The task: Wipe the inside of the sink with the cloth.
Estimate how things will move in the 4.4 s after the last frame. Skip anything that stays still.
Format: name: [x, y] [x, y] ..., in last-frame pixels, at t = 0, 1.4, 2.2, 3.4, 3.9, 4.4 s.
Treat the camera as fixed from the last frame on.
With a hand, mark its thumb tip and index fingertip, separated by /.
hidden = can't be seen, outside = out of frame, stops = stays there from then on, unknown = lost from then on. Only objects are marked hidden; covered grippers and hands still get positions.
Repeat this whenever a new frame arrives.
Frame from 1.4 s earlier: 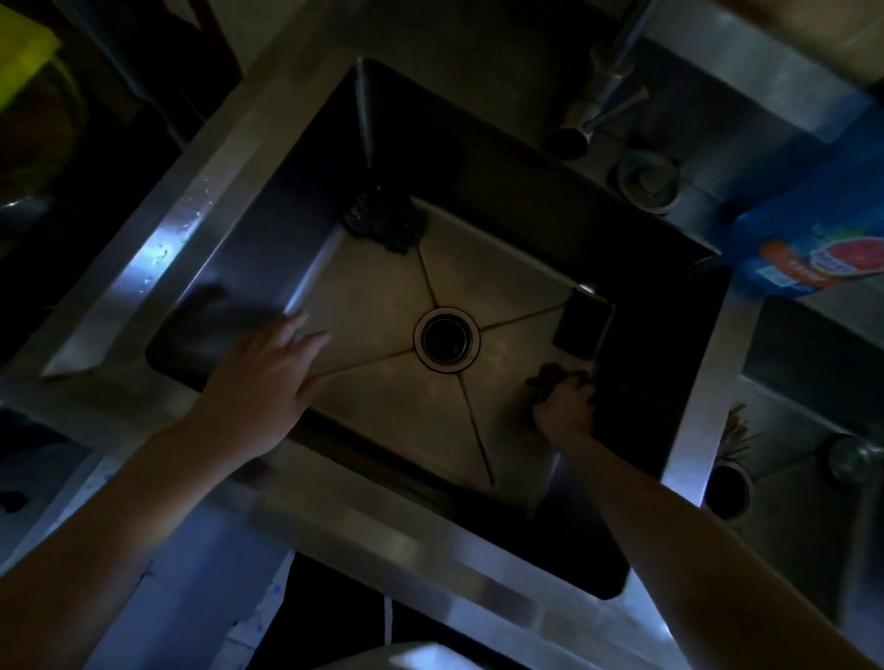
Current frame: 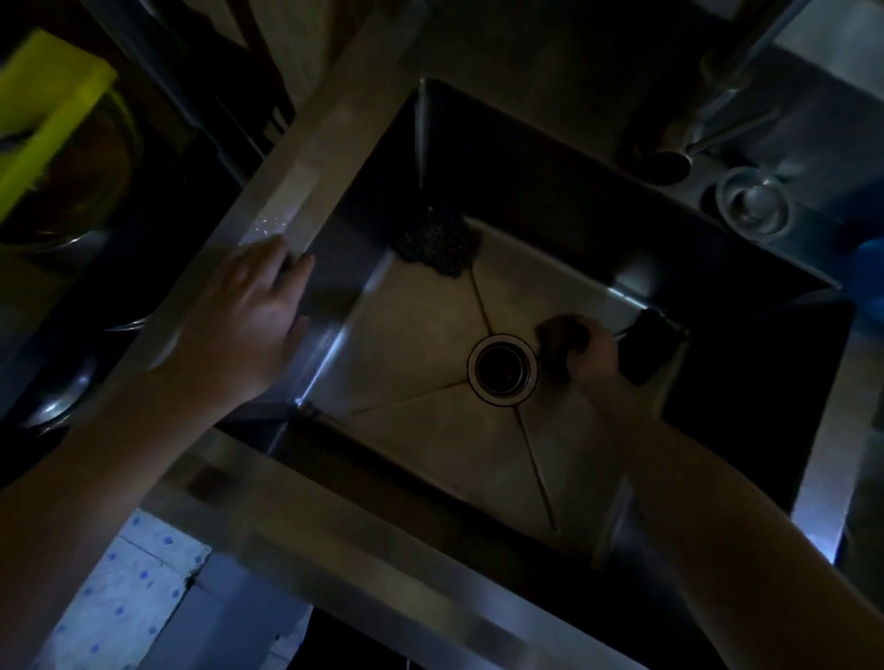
dark gray cloth: [561, 345] [467, 342] [433, 401] [508, 338] [557, 393] [452, 426]
right hand: [574, 346]/[570, 326] [490, 356]/[468, 333] [440, 407]/[423, 402] [515, 349]/[509, 327] [574, 408]/[572, 388] [475, 437]/[462, 409]

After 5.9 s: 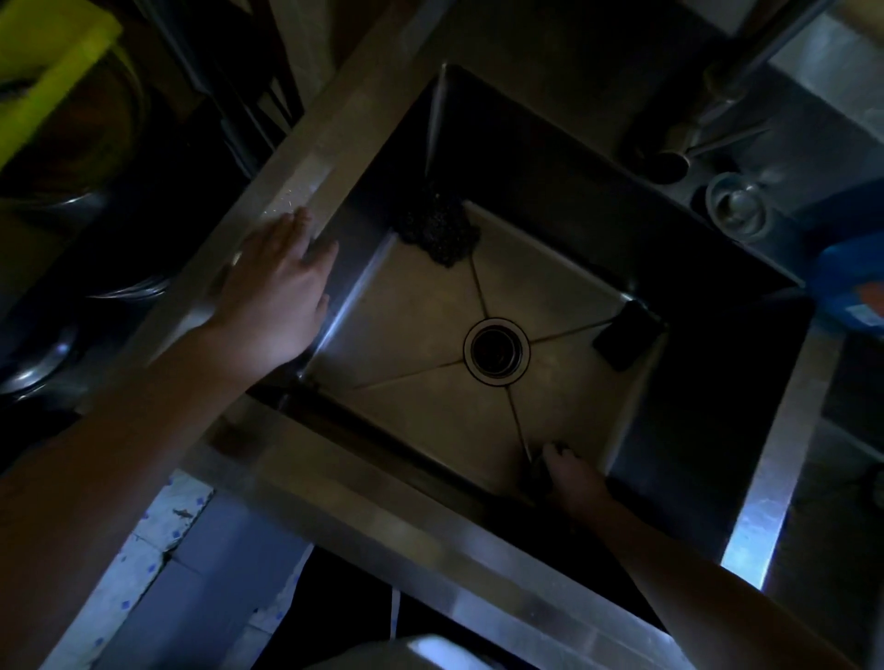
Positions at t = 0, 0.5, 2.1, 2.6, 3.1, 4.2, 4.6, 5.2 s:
dark gray cloth: [544, 470] [547, 502] hidden [569, 520] [548, 510] [420, 442] [347, 400] [325, 349]
left hand: [325, 290]/[330, 232] [369, 367]/[379, 314] [382, 476]/[357, 419] [371, 438]/[351, 382] [379, 444]/[357, 385] [316, 376]/[305, 324] [279, 311]/[280, 253] [285, 247]/[296, 197]
right hand: [545, 491]/[547, 462] [551, 501]/[548, 495] unknown

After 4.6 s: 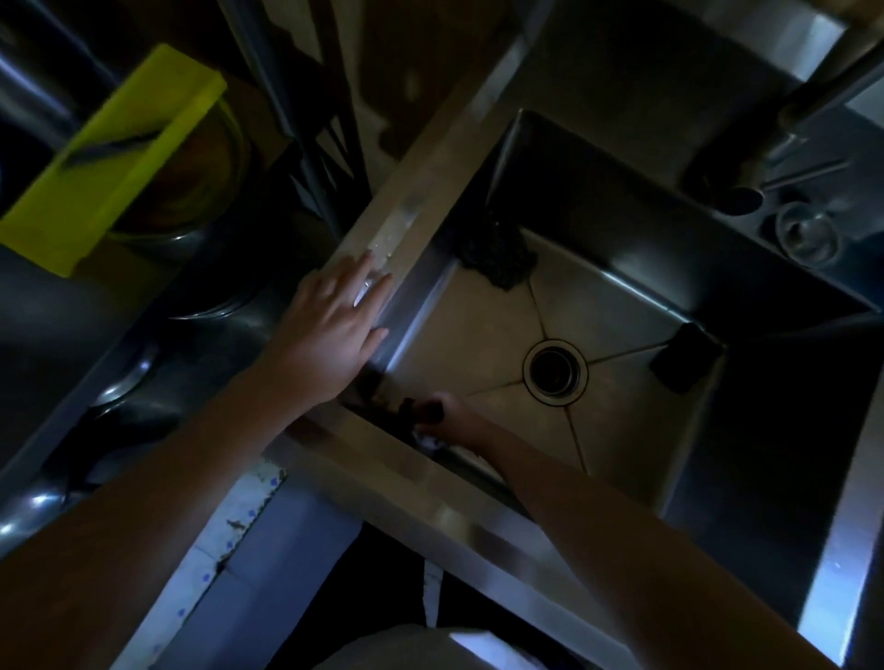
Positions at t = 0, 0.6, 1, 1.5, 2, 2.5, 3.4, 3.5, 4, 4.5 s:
dark gray cloth: [420, 417] [396, 369] [453, 286] [410, 347] [459, 389] [480, 389] [584, 479] [585, 486] [593, 507] [648, 472]
left hand: [379, 335]/[379, 283] [381, 277]/[391, 233] [387, 266]/[396, 229] [386, 278]/[393, 233] [383, 313]/[388, 270] [383, 361]/[383, 316] [469, 431]/[465, 385] [478, 438]/[475, 392] [498, 474]/[488, 431] [516, 478]/[507, 435]
right hand: [426, 436]/[423, 433] [395, 362]/[393, 358] [466, 279]/[468, 269] [403, 372]/[404, 359] [463, 402]/[455, 394] [481, 407]/[476, 392] [599, 494]/[590, 483] [600, 504]/[588, 495] [607, 514]/[594, 504] [648, 472]/[641, 462]

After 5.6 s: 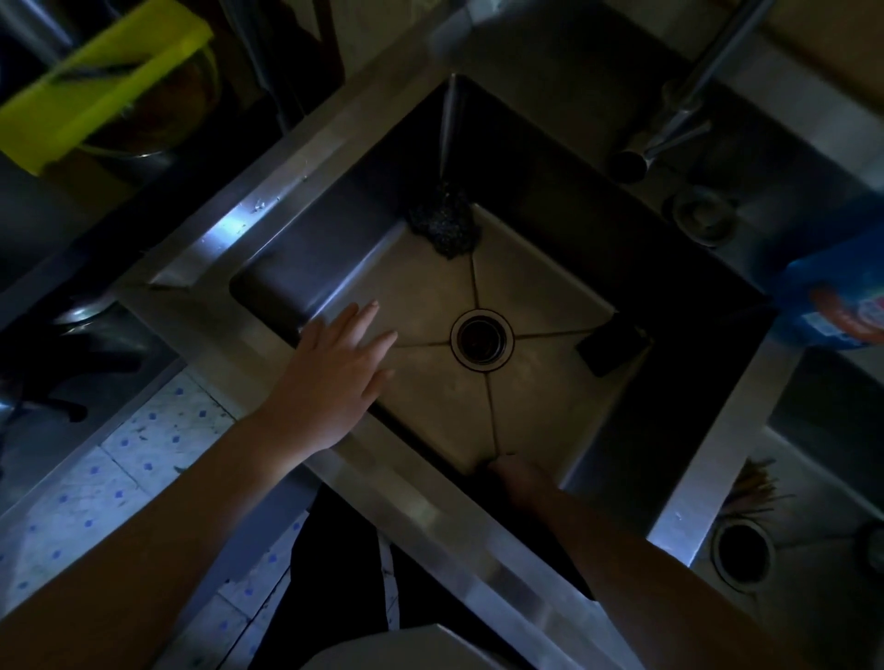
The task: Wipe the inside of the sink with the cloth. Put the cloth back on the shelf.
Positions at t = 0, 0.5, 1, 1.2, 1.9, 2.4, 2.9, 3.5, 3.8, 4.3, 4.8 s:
dark gray cloth: [489, 483] [511, 490] [480, 380] [468, 349] [193, 38] outside outside outside outside stops
left hand: [390, 367]/[393, 326] [382, 386]/[382, 339] [322, 360]/[313, 308] [277, 330]/[269, 269] outside outside outside outside outside outside [400, 103]/[422, 54]
right hand: [492, 476]/[488, 467] [515, 486]/[510, 486] [485, 422]/[487, 411] [470, 384]/[477, 377] [133, 42]/outside outside outside outside outside [260, 20]/outside [531, 244]/[562, 191]

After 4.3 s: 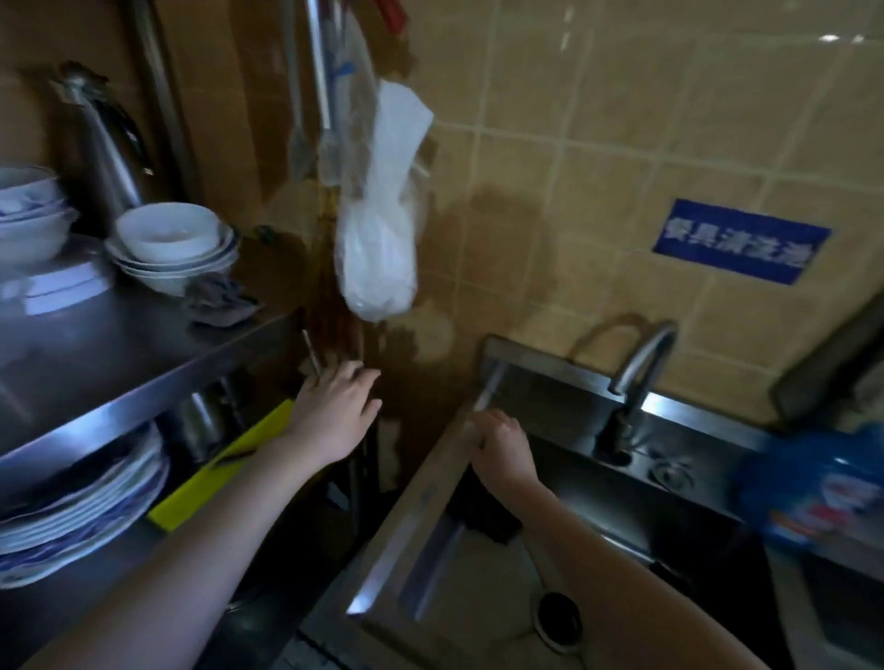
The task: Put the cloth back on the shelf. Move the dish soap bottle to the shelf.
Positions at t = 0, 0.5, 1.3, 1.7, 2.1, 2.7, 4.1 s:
blue dish soap pump bottle: [818, 490] [818, 490] [818, 490] [818, 490] [813, 487] [816, 489] [621, 408]
left hand: [381, 395]/[379, 366] [540, 463]/[536, 438] [769, 487]/[762, 462] [821, 484]/[802, 428] [841, 489]/[815, 422] [845, 501]/[826, 439] [650, 402]/[581, 315]
right hand: [469, 439]/[460, 427] [614, 520]/[614, 485] [859, 562]/[853, 528] [868, 542]/outside [817, 536]/[841, 499] [801, 523]/[825, 497] [622, 465]/[618, 376]

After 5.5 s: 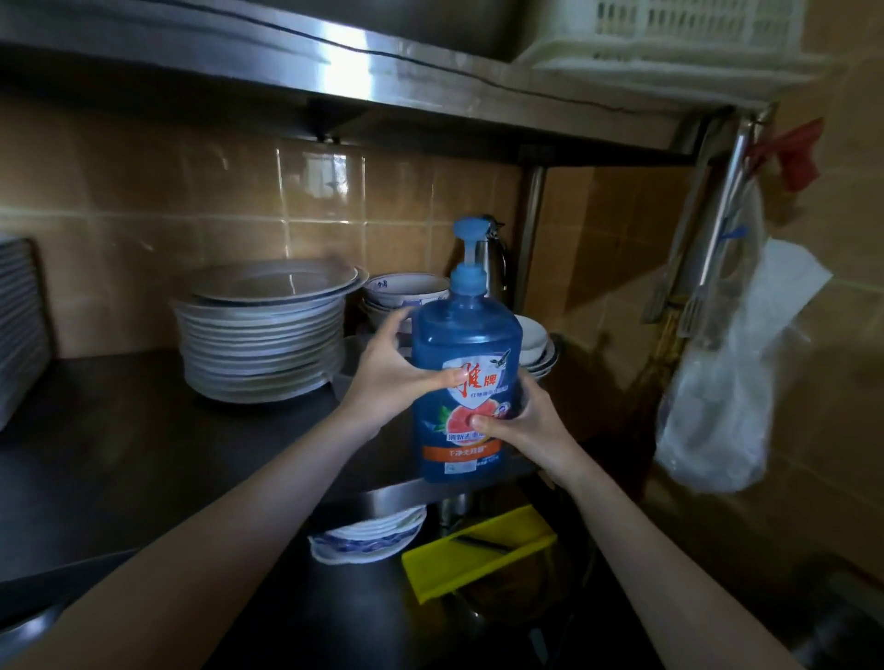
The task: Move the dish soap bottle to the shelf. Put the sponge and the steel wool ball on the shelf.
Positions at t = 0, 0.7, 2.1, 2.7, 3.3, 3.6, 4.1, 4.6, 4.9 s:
blue dish soap pump bottle: [466, 384] [457, 355] [455, 363] [455, 363] hidden hidden hidden hidden hidden
left hand: [466, 376]/[428, 310] [459, 346]/[427, 298] [501, 547]/[492, 490] outside/[770, 665] outside outside outside outside outside
right hand: [467, 424]/[481, 369] [455, 382]/[465, 346] [621, 613]/[628, 563] outside outside outside outside outside outside

